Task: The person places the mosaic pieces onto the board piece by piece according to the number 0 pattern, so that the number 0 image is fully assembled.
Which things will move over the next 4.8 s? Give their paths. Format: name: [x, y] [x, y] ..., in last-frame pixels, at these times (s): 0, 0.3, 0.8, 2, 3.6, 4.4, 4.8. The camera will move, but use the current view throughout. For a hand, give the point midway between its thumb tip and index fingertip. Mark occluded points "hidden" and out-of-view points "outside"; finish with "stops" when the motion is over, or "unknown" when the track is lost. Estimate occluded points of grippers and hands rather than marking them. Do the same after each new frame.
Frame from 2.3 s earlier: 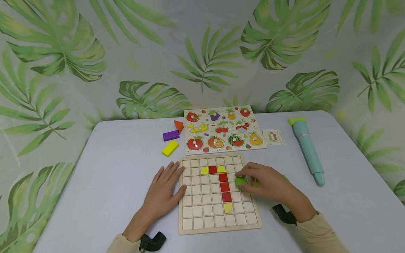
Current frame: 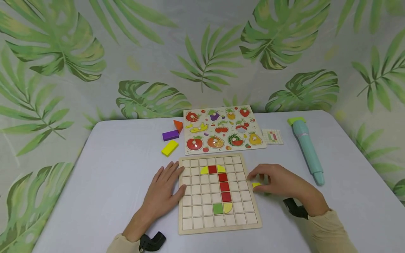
yellow quarter-circle tile: [256, 185] [257, 184] [255, 182] [255, 180] [208, 208] stops
right hand: [253, 184] [256, 185] [258, 179] [256, 181] [209, 210] [222, 198] [239, 189]

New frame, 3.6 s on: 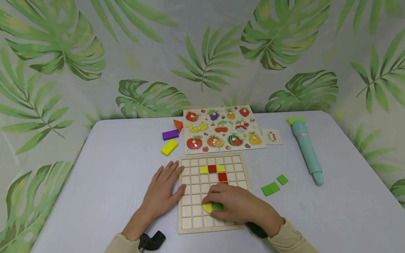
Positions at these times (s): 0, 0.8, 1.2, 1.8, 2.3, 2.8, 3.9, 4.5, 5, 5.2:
green square tile: [282, 179] [282, 179] [282, 179] [282, 179] [282, 179] [275, 174] [233, 179] [209, 196] [206, 199] [206, 198]
right hand: [208, 209] [222, 198] [239, 188] [267, 175] [281, 178] [276, 176] [234, 181] [210, 197] stops

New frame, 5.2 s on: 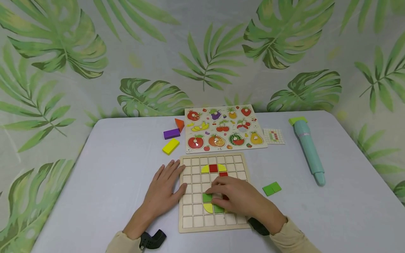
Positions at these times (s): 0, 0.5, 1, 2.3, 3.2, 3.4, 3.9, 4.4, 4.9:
green square tile: [275, 187] [275, 187] hidden [271, 180] [237, 175] [229, 177] [210, 186] [209, 187] [206, 188]
right hand: [212, 198] [232, 187] [254, 179] [271, 180] [237, 176] [229, 178] [212, 187] stops

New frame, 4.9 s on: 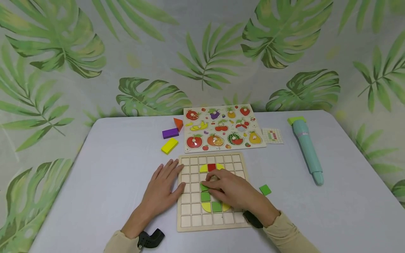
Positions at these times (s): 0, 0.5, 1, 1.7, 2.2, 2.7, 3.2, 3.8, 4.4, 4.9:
green square tile: [265, 190] [265, 190] [265, 190] [265, 190] [265, 190] [265, 190] [262, 181] [257, 177] [225, 171] hidden
right hand: [208, 187] [210, 191] [210, 189] [230, 183] [251, 179] [261, 187] [260, 182] [259, 177] [227, 172] unknown

